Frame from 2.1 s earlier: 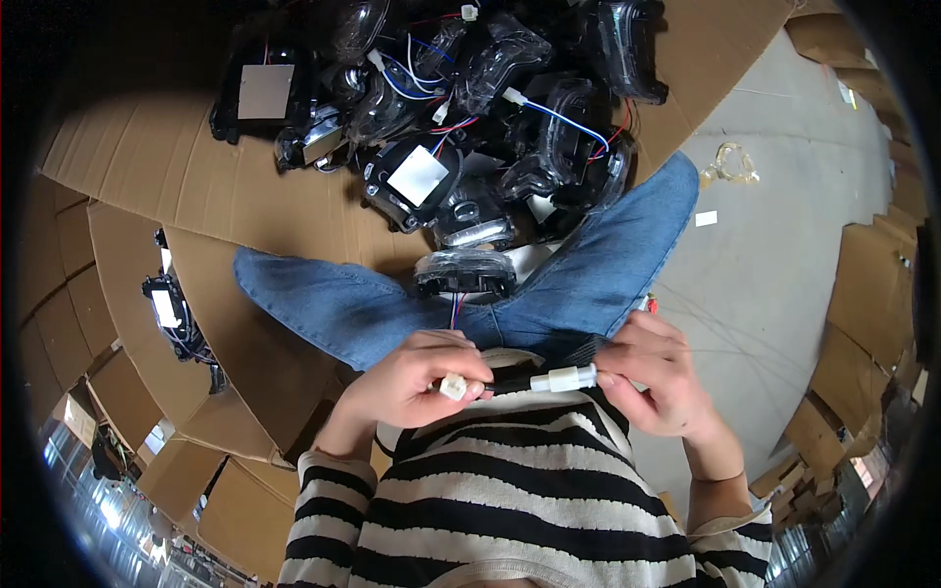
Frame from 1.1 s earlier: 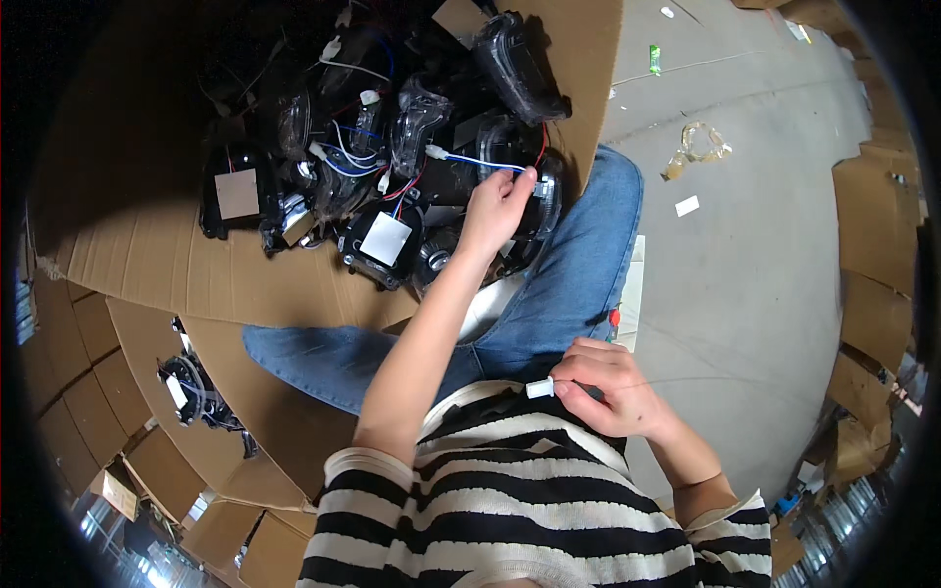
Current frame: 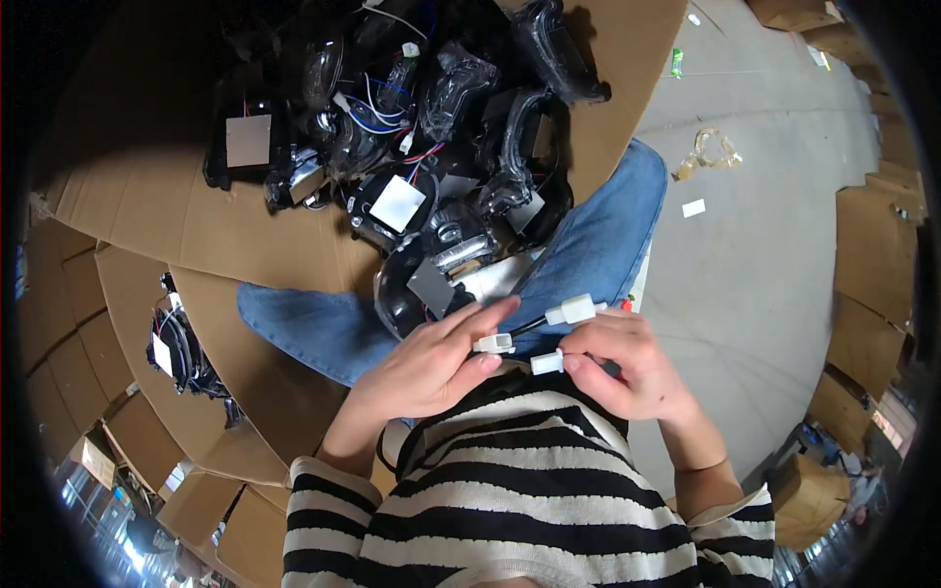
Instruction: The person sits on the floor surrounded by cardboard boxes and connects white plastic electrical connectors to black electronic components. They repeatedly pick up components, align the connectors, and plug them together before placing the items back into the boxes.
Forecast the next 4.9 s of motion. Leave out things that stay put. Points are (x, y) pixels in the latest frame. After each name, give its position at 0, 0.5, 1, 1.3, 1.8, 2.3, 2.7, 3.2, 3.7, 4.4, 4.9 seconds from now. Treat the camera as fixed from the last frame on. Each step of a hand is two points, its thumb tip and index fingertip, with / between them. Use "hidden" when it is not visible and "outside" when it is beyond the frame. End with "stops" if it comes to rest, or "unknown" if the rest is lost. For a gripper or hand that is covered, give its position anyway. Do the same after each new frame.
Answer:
white test connector with lead: (547, 363) (541, 380) (522, 338) (585, 326) (575, 335) (566, 318) (595, 318) (532, 374) (555, 361) (561, 342) (541, 343)
black lamp unit with wires: (419, 290) (479, 290) (464, 292) (465, 265) (444, 272) (454, 262) (401, 280) (172, 339) (163, 362) stops
black lamp unit with wires: (535, 210) (535, 210) (535, 210) (535, 210) (535, 210) (535, 210) (535, 210) (535, 210) (525, 222) (483, 223) (493, 201)
left hand: (496, 356)/(510, 310) (500, 411)/(474, 397) (496, 355)/(512, 375) (465, 333)/(483, 320) (454, 334)/(468, 326) (461, 329)/(471, 331) (264, 381)/(272, 358) (154, 356)/(139, 349) (537, 208)/(536, 196) (518, 189)/(517, 192) (499, 181)/(503, 183)
right hand: (575, 362)/(573, 361) (566, 372)/(564, 371) (552, 344)/(551, 339) (604, 332)/(597, 324) (602, 333)/(601, 327) (589, 320)/(592, 317) (613, 320)/(613, 318) (559, 372)/(559, 366) (574, 362)/(575, 360) (576, 344)/(575, 342) (552, 342)/(556, 339)

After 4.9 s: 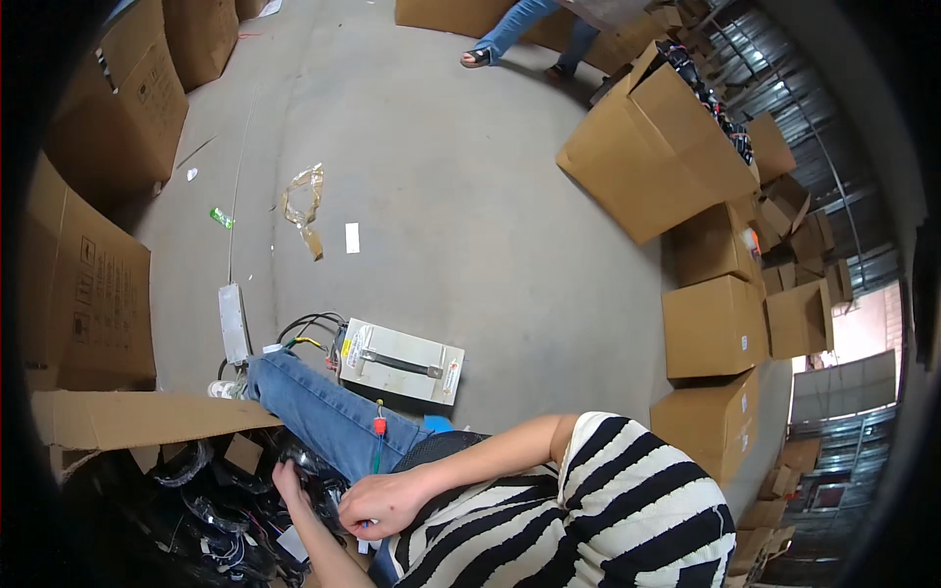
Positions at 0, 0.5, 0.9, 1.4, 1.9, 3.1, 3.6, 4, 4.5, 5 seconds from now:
white test connector with lead: (363, 544) (364, 566) (400, 552) hidden hidden (346, 566) (342, 573) (337, 578) (345, 581) (339, 555)
black lamp unit with wires: (306, 467) (316, 520) (338, 546) (365, 573) (363, 572) (304, 587) outside outside outside outside
left hand: (291, 458)/(293, 455) (293, 552)/(293, 541) (333, 552)/(321, 540) (332, 552)/(325, 543) (330, 546)/(317, 540) (360, 560)/(311, 560) (357, 581)/(346, 576) outside outside outside
right hand: (365, 535)/(367, 528) (369, 557)/(371, 550) (399, 544)/(394, 542) (349, 507)/(349, 507) (360, 518)/(354, 514) (342, 557)/(342, 552) (336, 564)/(331, 565) (331, 568)/(327, 571) (342, 571)/(336, 572) (335, 547)/(330, 548)

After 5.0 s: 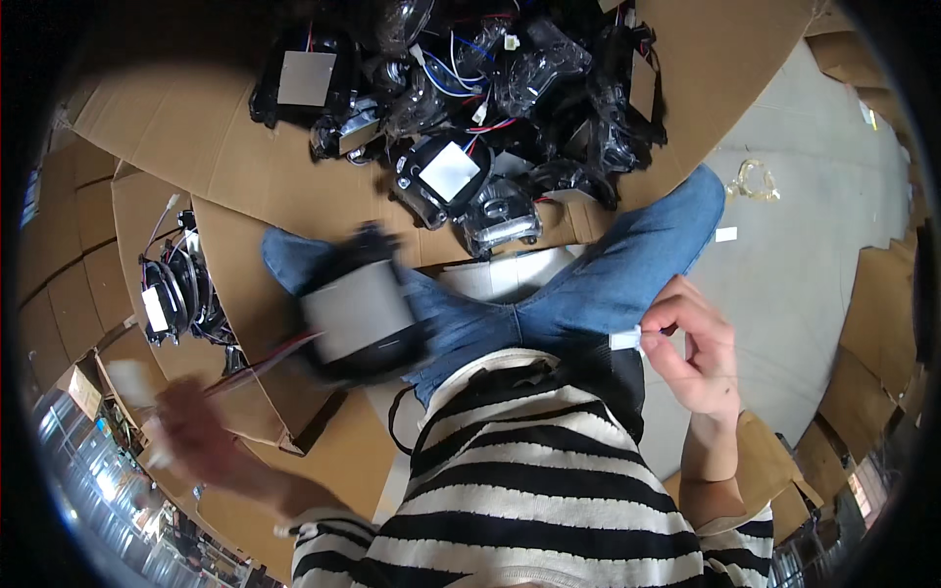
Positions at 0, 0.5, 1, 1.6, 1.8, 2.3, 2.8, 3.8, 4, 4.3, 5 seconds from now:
white test connector with lead: (625, 340) (590, 345) (602, 336) (600, 327) (589, 333) (592, 339) (596, 343) (545, 359) (540, 342) (542, 311) (573, 294)
black lamp unit with wires: (360, 312) (158, 265) hidden hidden hidden hidden hidden hidden hidden hidden hidden
black lamp unit with wires: (444, 175) (444, 175) (449, 174) (461, 172) (455, 180) (437, 184) (446, 234) (454, 261) (470, 239) (448, 225) (469, 213)
left hand: (155, 420)/(170, 406) (294, 257)/(280, 238) (494, 150)/(491, 153) (505, 135)/(507, 139) (505, 138)/(504, 146) (495, 154)/(492, 154) (462, 185)/(450, 189) (503, 266)/(508, 226) (495, 280)/(504, 228) (500, 280)/(502, 219) (509, 262)/(521, 231)
right hand: (646, 340)/(648, 335) (612, 345)/(618, 343) (621, 337)/(625, 332) (615, 329)/(616, 326) (608, 335)/(611, 329) (615, 339)/(615, 333) (618, 341)/(620, 333) (569, 356)/(573, 352) (561, 342)/(566, 336) (563, 319)/(570, 314) (595, 301)/(600, 298)

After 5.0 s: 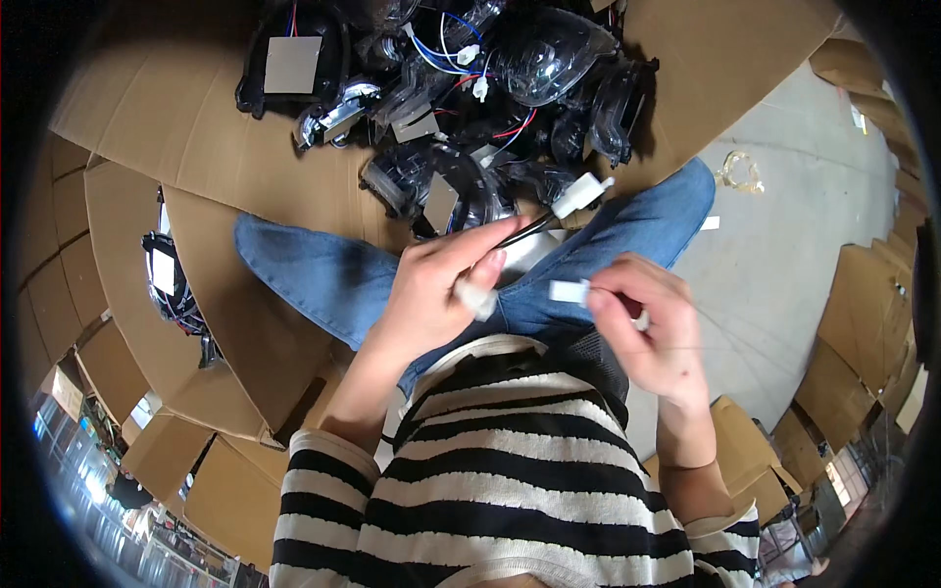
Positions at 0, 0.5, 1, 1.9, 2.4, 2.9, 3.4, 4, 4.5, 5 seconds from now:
white test connector with lead: (569, 291) (614, 318) (596, 335) (609, 321) (594, 322) (583, 322) (582, 345) (617, 350) (592, 358) (625, 338)
black lamp unit with wires: (456, 200) (474, 225) (474, 240) (162, 287) hidden hidden hidden hidden hidden hidden
black lamp unit with wires: (548, 56) (548, 56) (548, 56) (548, 56) (548, 56) (530, 49) (538, 258) (547, 233) (536, 263) (504, 251)
left hand: (500, 255)/(513, 221) (483, 302)/(499, 289) (488, 318)/(493, 323) (145, 314)/(130, 307) (524, 137)/(508, 130) (527, 128)/(530, 117) (530, 234)/(543, 207) (539, 310)/(566, 295) (523, 363)/(517, 363) (521, 313)/(544, 286)
right hand: (592, 299)/(597, 297) (634, 320)/(636, 317) (620, 334)/(628, 332) (636, 324)/(637, 322) (617, 327)/(617, 323) (606, 323)/(606, 323) (605, 349)/(606, 346) (636, 351)/(640, 350) (617, 355)/(621, 355) (647, 340)/(649, 338)

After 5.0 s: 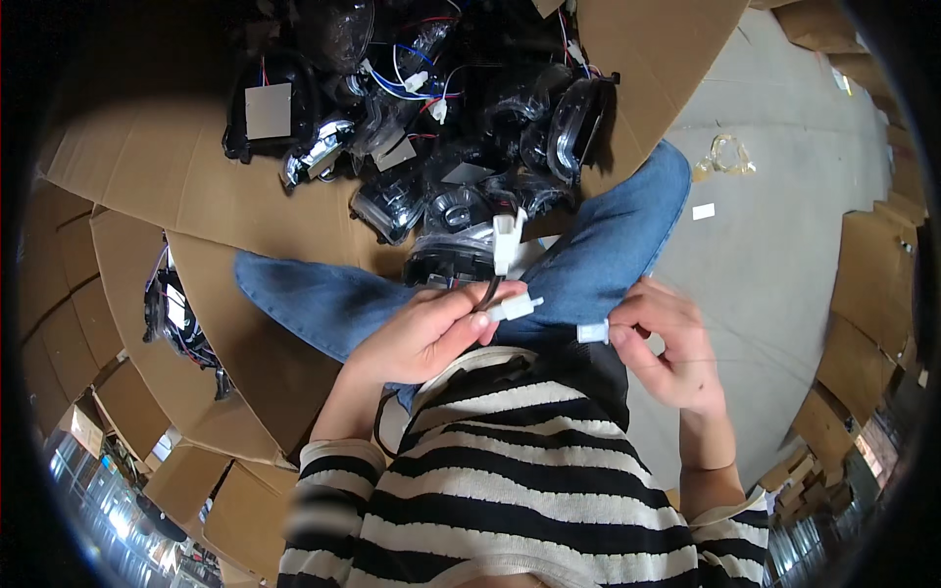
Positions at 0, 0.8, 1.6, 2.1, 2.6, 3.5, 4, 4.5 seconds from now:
white test connector with lead: (593, 332) (579, 359) (651, 326) (624, 335) (612, 349) (570, 349) (546, 333) (585, 344)
black lamp unit with wires: (453, 262) (455, 245) (321, 340) (156, 326) hidden hidden hidden hidden
black lamp unit with wires: (579, 128) (579, 128) (579, 128) (579, 128) (561, 123) (478, 240) (459, 276) (464, 250)
left hand: (489, 319)/(513, 292) (477, 322)/(503, 296) (166, 433)/(149, 410) (523, 186)/(519, 146) (606, 125)/(605, 132) (534, 240)/(548, 221) (495, 304)/(518, 281) (495, 336)/(500, 330)
right hand: (616, 332)/(617, 330) (597, 358)/(600, 358) (663, 330)/(664, 331) (645, 339)/(647, 340) (638, 349)/(638, 352) (590, 353)/(588, 349) (567, 347)/(564, 337) (600, 343)/(602, 333)

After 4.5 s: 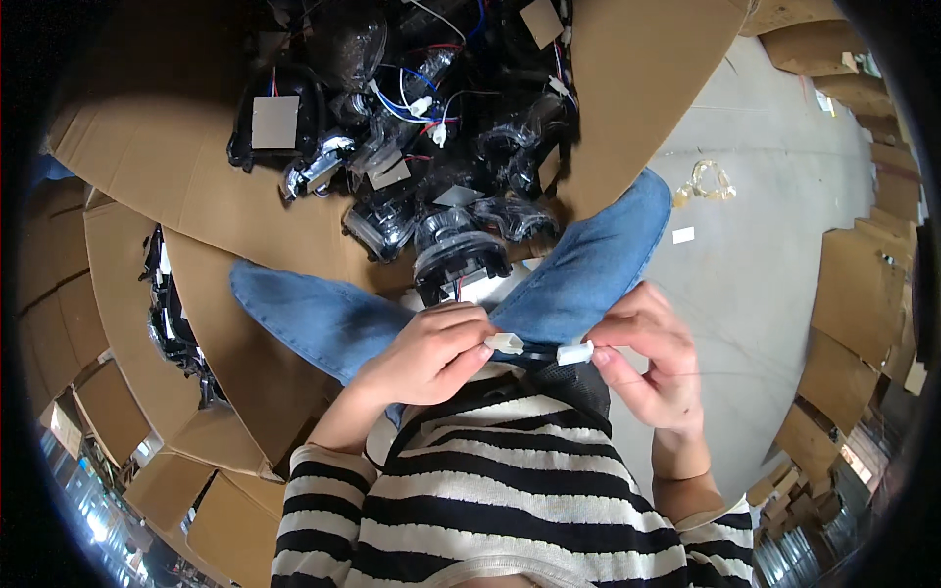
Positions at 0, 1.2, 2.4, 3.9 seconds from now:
white test connector with lead: (575, 353) (602, 363) (547, 356) (570, 347)
black lamp unit with wires: (460, 268) (457, 283) (429, 276) hidden
left hand: (487, 348)/(493, 343) (469, 354)/(478, 350) (467, 351)/(470, 340) unknown
right hand: (588, 351)/(590, 342) (619, 359)/(619, 355) (576, 358)/(580, 354) (591, 349)/(589, 349)

